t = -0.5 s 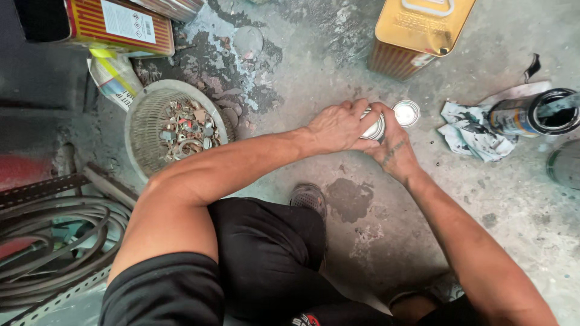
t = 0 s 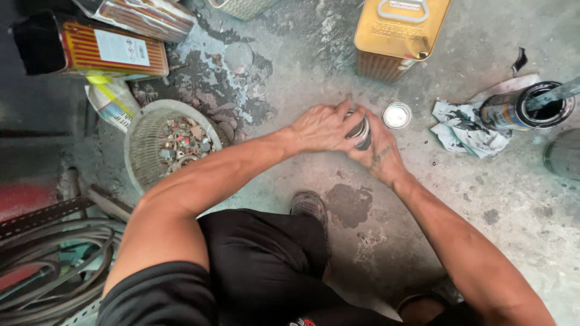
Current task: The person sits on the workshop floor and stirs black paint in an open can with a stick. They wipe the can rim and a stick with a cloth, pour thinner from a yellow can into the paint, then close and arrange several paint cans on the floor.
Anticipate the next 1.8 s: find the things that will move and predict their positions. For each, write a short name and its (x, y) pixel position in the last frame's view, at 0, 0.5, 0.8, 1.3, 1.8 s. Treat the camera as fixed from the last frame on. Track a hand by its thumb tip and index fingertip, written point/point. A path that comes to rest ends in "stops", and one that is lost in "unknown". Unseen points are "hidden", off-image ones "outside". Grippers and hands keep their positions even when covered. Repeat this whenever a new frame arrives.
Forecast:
small blue-labelled metal can: (361, 134) (412, 162) (417, 160) (523, 161) outside
small round metal lid: (355, 125) (373, 127) (386, 128) (410, 131) (382, 158)
left hand: (356, 142)/(362, 109) (405, 165)/(413, 142) (420, 158)/(436, 136) (425, 107)/(420, 108) (399, 143)/(399, 144)
right hand: (346, 147)/(360, 108) (395, 176)/(407, 130) (397, 182)/(429, 131) (500, 191)/(545, 129) outside

